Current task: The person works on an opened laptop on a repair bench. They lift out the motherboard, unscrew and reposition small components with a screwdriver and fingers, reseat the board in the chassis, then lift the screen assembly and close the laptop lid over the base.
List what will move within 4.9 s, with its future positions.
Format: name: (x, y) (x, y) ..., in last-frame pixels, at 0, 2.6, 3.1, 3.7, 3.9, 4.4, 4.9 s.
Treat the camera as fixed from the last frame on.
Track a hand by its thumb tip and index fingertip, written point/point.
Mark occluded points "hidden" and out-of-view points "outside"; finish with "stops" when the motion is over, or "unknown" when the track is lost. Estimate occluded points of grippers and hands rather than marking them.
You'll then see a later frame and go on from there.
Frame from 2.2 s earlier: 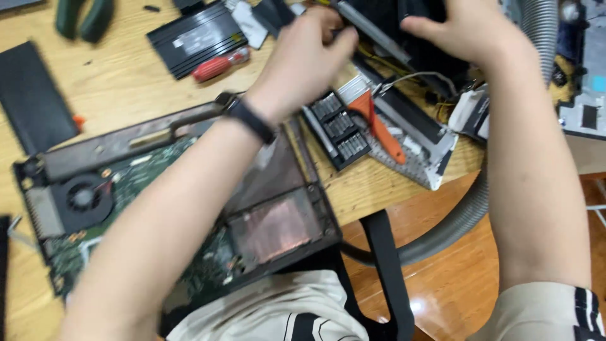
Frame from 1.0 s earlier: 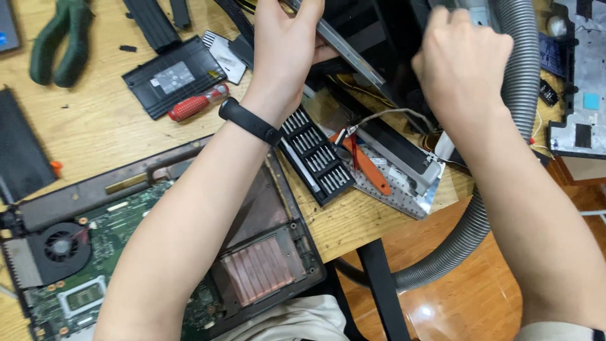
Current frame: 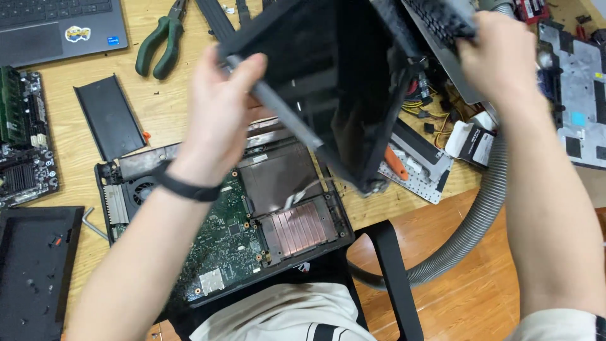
gray HP laptop screen assembly: (327, 76) (215, 49) (215, 54) (219, 51) (215, 56) (200, 65) (199, 69)
black keyboard: (440, 21) hidden hidden (241, 134) stops
right hand: (465, 42)/(475, 36) (329, 46)/(317, 21) (325, 47)/(308, 23) (323, 46)/(310, 29) (319, 47)/(306, 29) (303, 50)/(290, 29) (304, 46)/(288, 28)

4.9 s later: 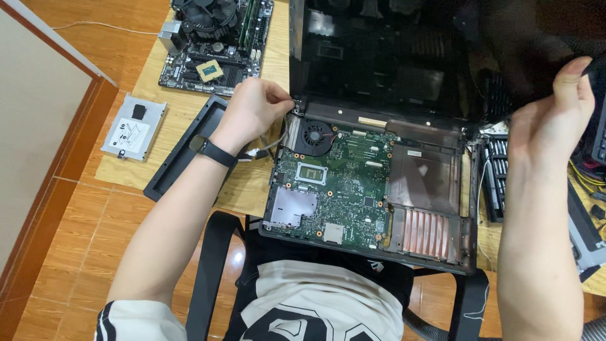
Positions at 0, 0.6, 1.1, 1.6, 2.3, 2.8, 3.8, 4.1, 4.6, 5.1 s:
gray HP laptop screen assembly: (431, 49) (429, 51) (423, 55) (406, 62) (414, 64) (415, 56) (402, 60) (401, 64) (423, 58) (408, 52)
left hand: (290, 107)/(288, 101) (293, 104)/(288, 103) (300, 95)/(305, 84) (306, 96)/(309, 83) (291, 88)/(301, 79) (301, 93)/(307, 86) (305, 96)/(296, 96) (304, 96)/(284, 100) (304, 95)/(302, 85) (313, 85)/(306, 59)
right hand: (580, 66)/(556, 42) (579, 66)/(560, 37) (576, 63)/(552, 44) (571, 63)/(543, 49) (554, 68)/(535, 53) (554, 80)/(535, 54) (552, 64)/(535, 45) (549, 67)/(531, 64) (543, 65)/(531, 47) (546, 68)/(533, 64)

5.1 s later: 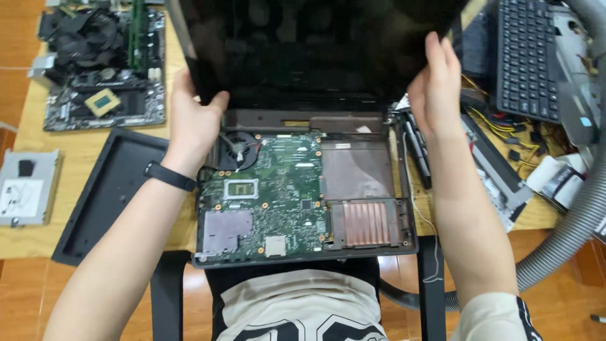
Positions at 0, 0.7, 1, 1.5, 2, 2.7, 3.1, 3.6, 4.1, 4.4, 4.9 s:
gray HP laptop screen assembly: (312, 45) (311, 36) (317, 35) (316, 38) (311, 41) (309, 37) (308, 34) (295, 41) (302, 48) stops
open laptop base with green motherboard: (305, 185) (305, 185) (305, 185) (305, 185) (305, 185) (305, 185) (305, 185) (301, 201) (303, 197) stops
left hand: (228, 96)/(212, 71) (224, 75)/(206, 53) (222, 75)/(204, 56) (226, 76)/(207, 54) (225, 75)/(200, 45) (226, 75)/(202, 55) (227, 70)/(205, 52) (223, 74)/(201, 59) (222, 69)/(201, 46) (220, 67)/(198, 42) (218, 64)/(198, 39)
right hand: (440, 40)/(430, 38) (418, 1)/outside (414, 16)/(411, 1) outside outside (419, 11)/outside (430, 18)/(430, 9) (331, 298)/(306, 258) (329, 271)/(308, 249) (332, 264)/(308, 244) (470, 58)/(458, 86)

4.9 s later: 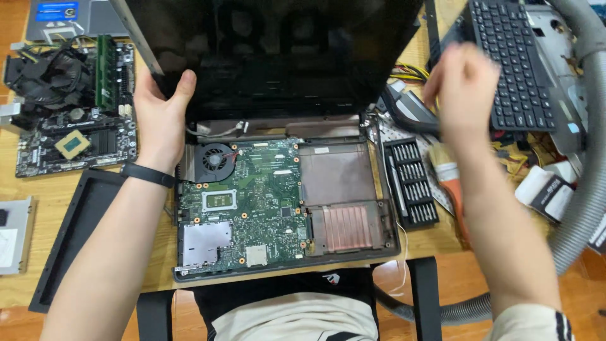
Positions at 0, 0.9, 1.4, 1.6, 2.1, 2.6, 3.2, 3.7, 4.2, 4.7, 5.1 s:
gray HP laptop screen assembly: (275, 52) (305, 144) (305, 129) (300, 135) (301, 139) (298, 141) (285, 153) (298, 150) stops
red-handled screwdriver: hidden (329, 72) (314, 71) (312, 36) (308, 56) (448, 50) (487, 77) (477, 86) (477, 86) hidden hidden
black cover plate with label: hidden (316, 50) (306, 61) (299, 55) (295, 60) (432, 58) (479, 102) hidden hidden hidden hidden
small white slotted plate: hidden hidden hidden (341, 50) (341, 50) (341, 50) (341, 50) (341, 50) (340, 58) (356, 64) (362, 54)
left hand: (194, 74)/(174, 50) (205, 119)/(188, 111) (207, 119)/(186, 107) (207, 119)/(187, 108) (205, 117)/(187, 107) (204, 118)/(186, 110) (199, 123)/(185, 110) (202, 121)/(185, 108) (204, 122)/(187, 111) stops
right hand: (438, 59)/(430, 87) (305, 8)/(304, 6) (326, 90)/(323, 73) (318, 65)/(319, 56) (312, 85)/(311, 44) (442, 74)/(455, 61) (479, 87)/(497, 75) (373, 69)/(383, 56) (352, 93)/(361, 60) (369, 77)/(365, 53) (395, 69)/(390, 52)

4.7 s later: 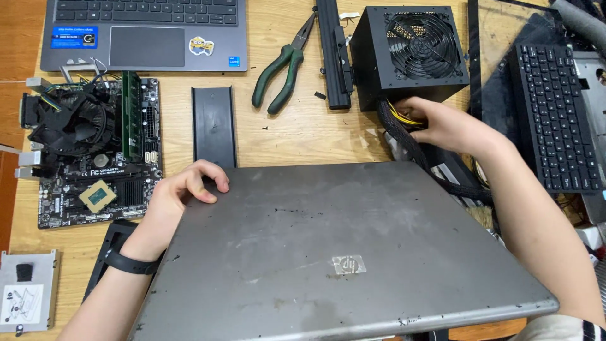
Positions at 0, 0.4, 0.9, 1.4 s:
gray HP laptop screen assembly: (331, 246) (328, 243) (357, 204) (352, 189)
black power supply with cables: (410, 55) (410, 55) (419, 59) (403, 82)
small white slotted plate: (398, 147) (407, 140) (420, 132) (420, 132)
left hand: (223, 215)/(203, 204) (223, 213)/(201, 203) (218, 188)/(200, 189) (215, 172)/(199, 179)
right hand: (405, 141)/(401, 109) (436, 136)/(432, 113) (400, 37)/outside (381, 75)/(380, 29)

